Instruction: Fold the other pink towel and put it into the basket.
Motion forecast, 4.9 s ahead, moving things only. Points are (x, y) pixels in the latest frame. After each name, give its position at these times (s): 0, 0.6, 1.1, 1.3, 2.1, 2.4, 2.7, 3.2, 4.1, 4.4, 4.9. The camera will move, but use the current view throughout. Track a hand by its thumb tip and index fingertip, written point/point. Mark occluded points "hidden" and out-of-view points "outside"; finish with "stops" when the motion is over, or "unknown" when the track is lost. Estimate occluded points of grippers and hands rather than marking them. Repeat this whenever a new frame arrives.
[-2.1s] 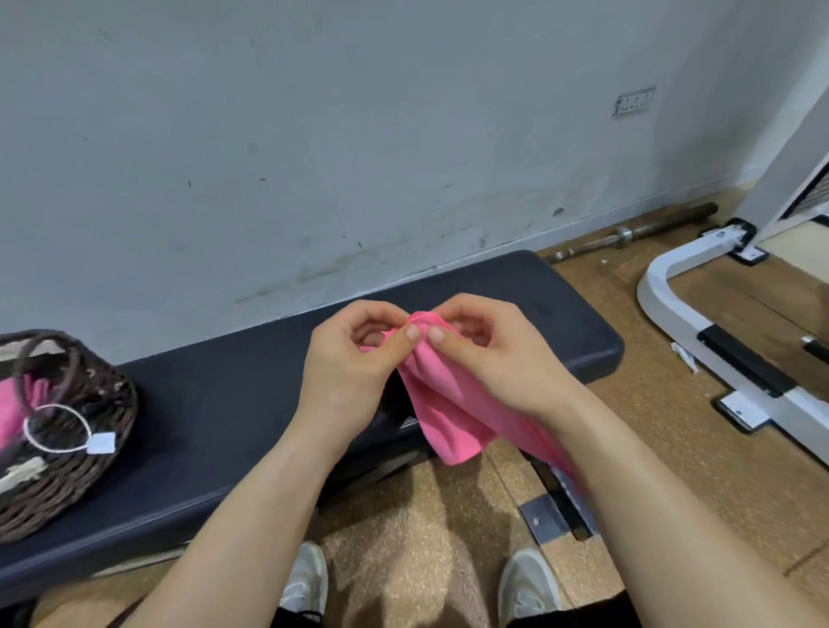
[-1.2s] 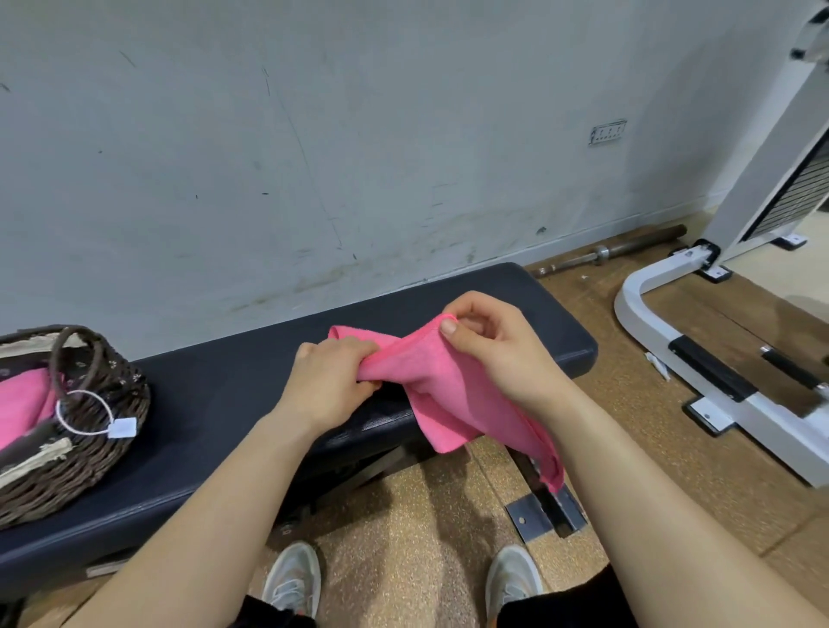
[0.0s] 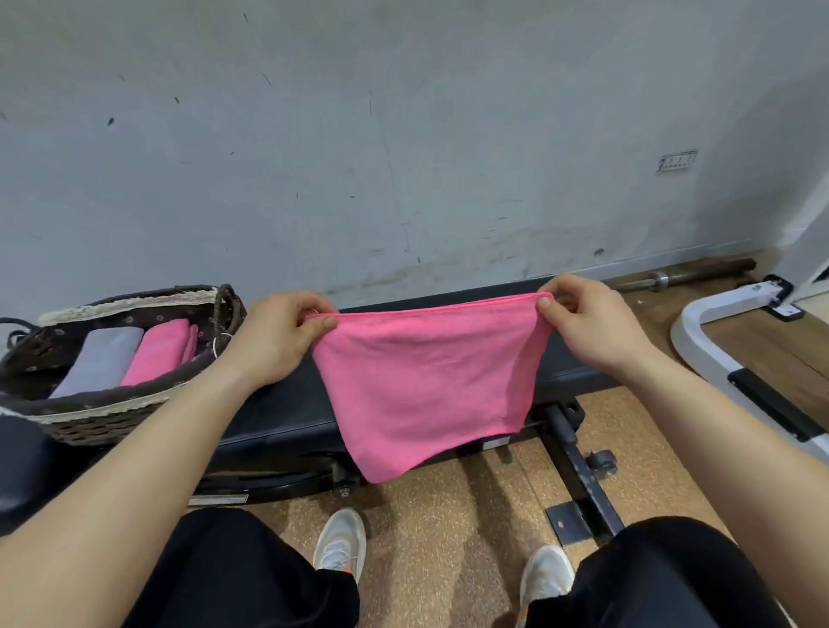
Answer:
pink towel: (427, 378) (431, 335) (434, 321) (435, 321) (436, 326) (437, 326) (434, 329) (436, 360) (411, 357) (389, 353) (453, 366)
left hand: (331, 320)/(338, 323) (352, 252)/(351, 254) (366, 301)/(361, 304) (371, 339)/(368, 337) (376, 360)/(365, 357) (409, 320)/(410, 310) (411, 320)/(406, 301) (408, 359)/(400, 329) (358, 331)/(341, 312) (357, 299)/(345, 292) (454, 319)/(447, 306)
right hand: (539, 297)/(537, 306) (501, 247)/(495, 254) (511, 298)/(505, 296) (517, 328)/(509, 324) (528, 342)/(515, 342) (468, 314)/(467, 307) (449, 317)/(461, 288) (460, 349)/(480, 317) (433, 387)/(427, 362) (403, 390)/(398, 366) (484, 367)/(487, 350)

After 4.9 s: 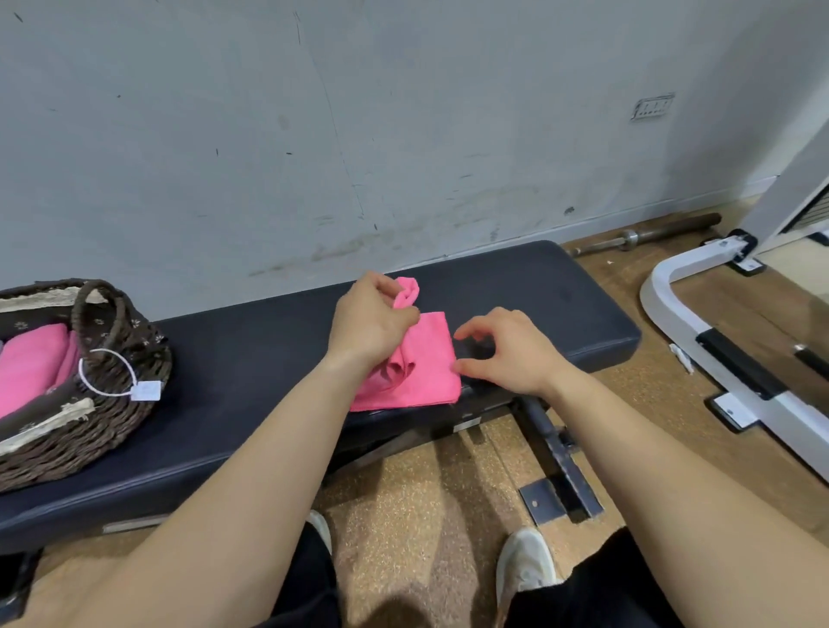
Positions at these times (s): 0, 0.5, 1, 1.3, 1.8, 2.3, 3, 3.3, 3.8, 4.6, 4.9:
pink towel: (412, 366) (426, 367) (397, 357) (399, 358) (362, 364) (368, 367) (365, 366) (364, 358) (376, 358) (361, 376) (354, 392)
left hand: (411, 309)/(401, 292) (432, 307)/(433, 311) (390, 346)/(388, 309) (385, 353)/(382, 311) (351, 374)/(320, 349) (358, 440)/(357, 385) (334, 351)/(324, 350) (334, 337)/(318, 338) (363, 352)/(359, 344) (351, 370)/(356, 340) (356, 404)/(331, 358)
right hand: (449, 367)/(453, 341) (475, 340)/(466, 323) (406, 357)/(424, 308) (405, 361)/(424, 311) (374, 397)/(380, 369) (402, 437)/(390, 380) (395, 348)/(406, 340) (397, 325)/(406, 329) (398, 329)/(385, 316) (373, 369)/(374, 342) (368, 400)/(372, 358)

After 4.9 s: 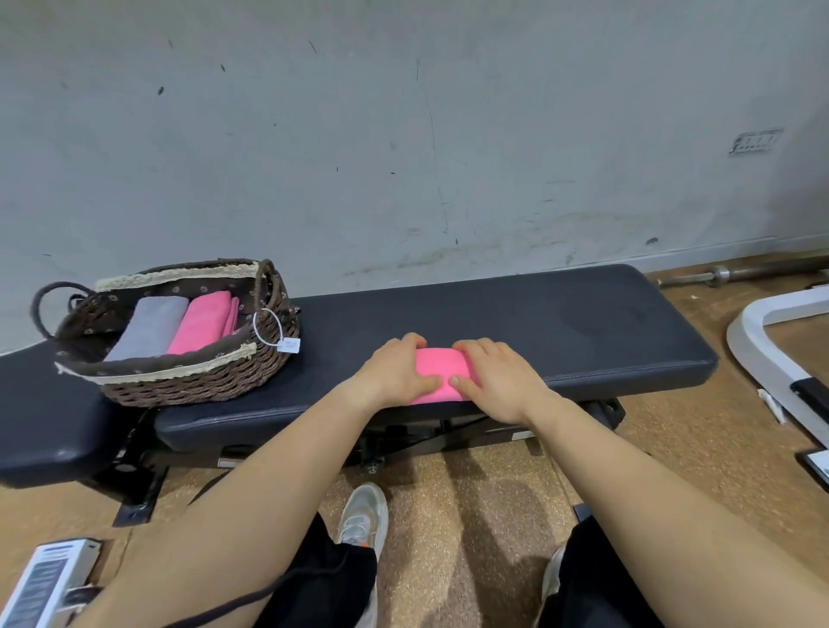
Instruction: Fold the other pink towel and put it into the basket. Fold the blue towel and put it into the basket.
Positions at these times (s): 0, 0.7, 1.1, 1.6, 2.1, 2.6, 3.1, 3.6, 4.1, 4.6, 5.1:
pink towel: (440, 370) (383, 382) (229, 320) (210, 291) (223, 325) (240, 327) (250, 320) (244, 312) stops
left hand: (441, 380)/(422, 342) (374, 407)/(348, 337) (200, 293)/(180, 260) (168, 308)/(179, 302) (176, 331)/(211, 323) (217, 343)/(217, 330) (250, 352)/(223, 334) (206, 298)/(192, 304) (304, 296)/(289, 288) (459, 268)/(449, 257) (446, 276)/(437, 273)
right hand: (452, 378)/(457, 346) (373, 419)/(376, 378) (200, 305)/(214, 287) (201, 273)/(221, 251) (227, 286)/(227, 276) (252, 319)/(250, 315) (246, 290)/(243, 304) (232, 253)/(214, 259) (384, 268)/(368, 247) (500, 274)/(507, 249) (485, 287)/(488, 275)

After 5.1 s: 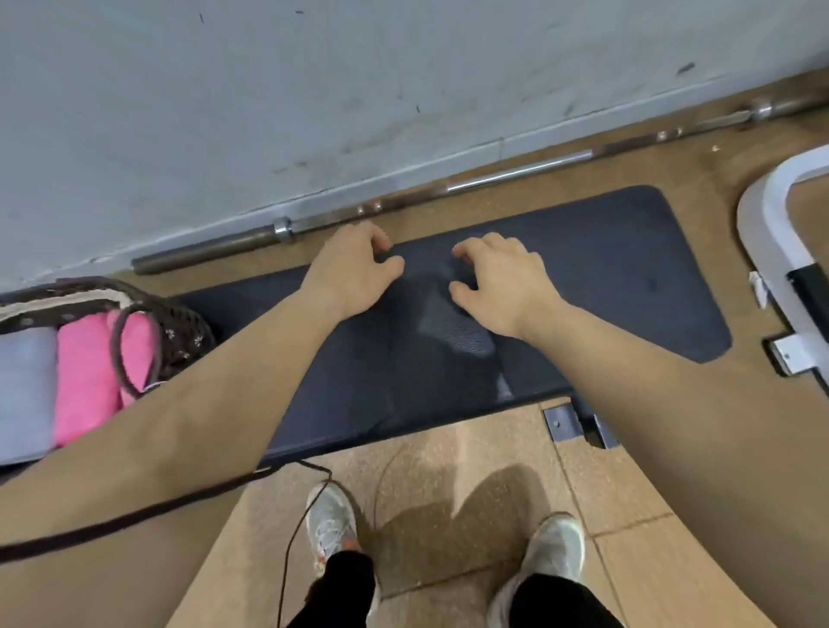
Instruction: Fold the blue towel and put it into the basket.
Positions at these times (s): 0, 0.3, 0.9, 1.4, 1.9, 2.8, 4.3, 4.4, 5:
left hand: (398, 261)/(386, 248) (550, 135)/(497, 127) unknown
right hand: (453, 282)/(458, 249) (734, 150)/(711, 92) unknown

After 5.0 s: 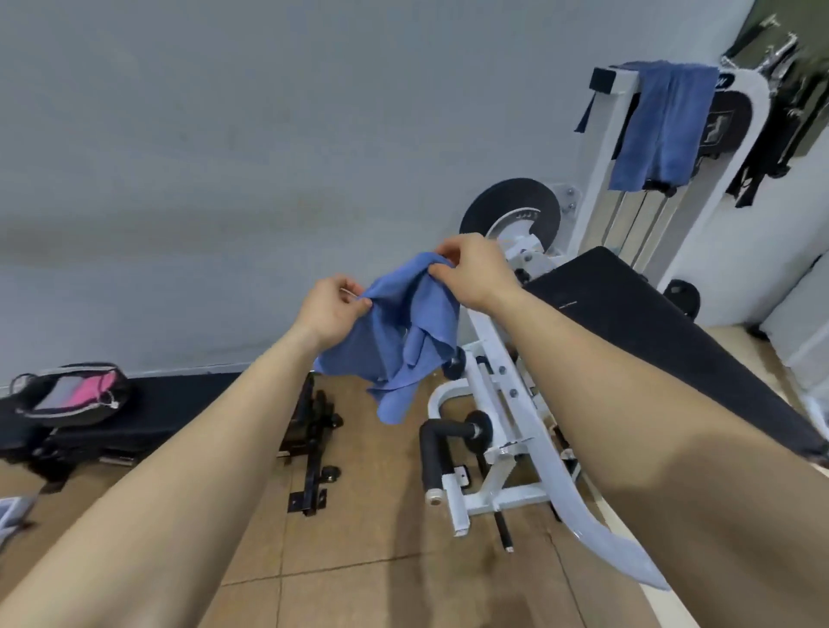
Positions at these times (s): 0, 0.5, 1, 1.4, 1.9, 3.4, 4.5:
blue towel: (399, 330) (183, 423) (113, 392) (107, 336) (94, 297) (55, 329) (126, 396)
left hand: (367, 303)/(361, 300) (98, 432)/(102, 425) (72, 371)/(87, 387) (58, 304)/(60, 310) (71, 299)/(65, 281) (52, 294)/(35, 298) (105, 359)/(88, 365)
right hand: (438, 267)/(433, 271) (164, 355)/(165, 356) (72, 346)/(64, 346) (74, 297)/(72, 296) (88, 260)/(87, 260) (84, 299)/(81, 301) (178, 363)/(181, 362)

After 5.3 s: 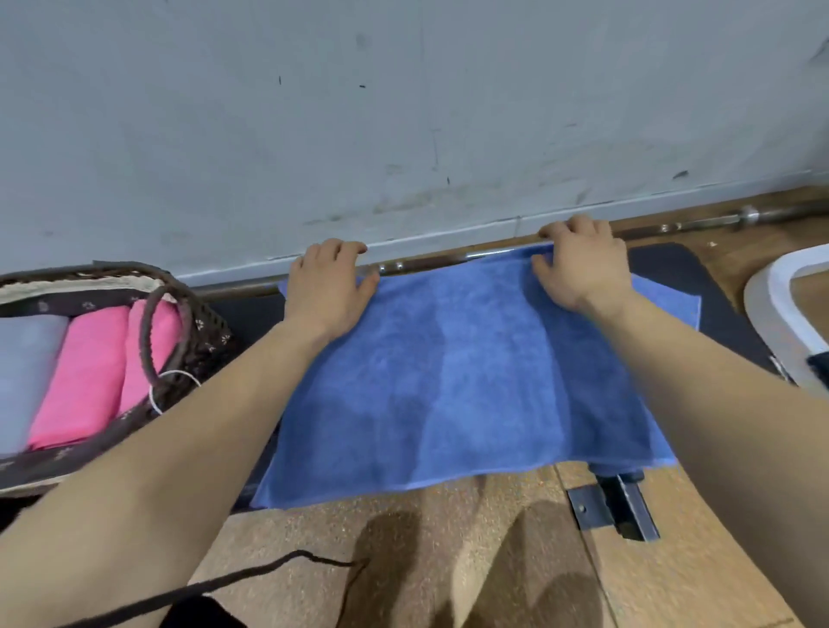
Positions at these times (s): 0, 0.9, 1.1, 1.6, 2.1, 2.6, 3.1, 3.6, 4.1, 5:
blue towel: (466, 375) (484, 386) (484, 386) (537, 392) (588, 381) (549, 391) (549, 391) (502, 396) (500, 389) (533, 390)
left hand: (370, 273)/(358, 254) (516, 401)/(501, 352) (609, 332)/(611, 314) (670, 302)/(675, 302) (675, 243)/(691, 236) (590, 306)/(602, 277) (320, 435)/(292, 384) (269, 437)/(304, 420) (305, 428)/(293, 411) (322, 411)/(325, 408)
right hand: (540, 259)/(547, 240) (657, 428)/(669, 386) (700, 396)/(724, 390) (700, 353)/(696, 355) (769, 386)/(772, 351) (665, 352)/(683, 316) (402, 412)/(404, 371) (328, 454)/(314, 415) (325, 451)/(304, 411) (372, 441)/(354, 396)

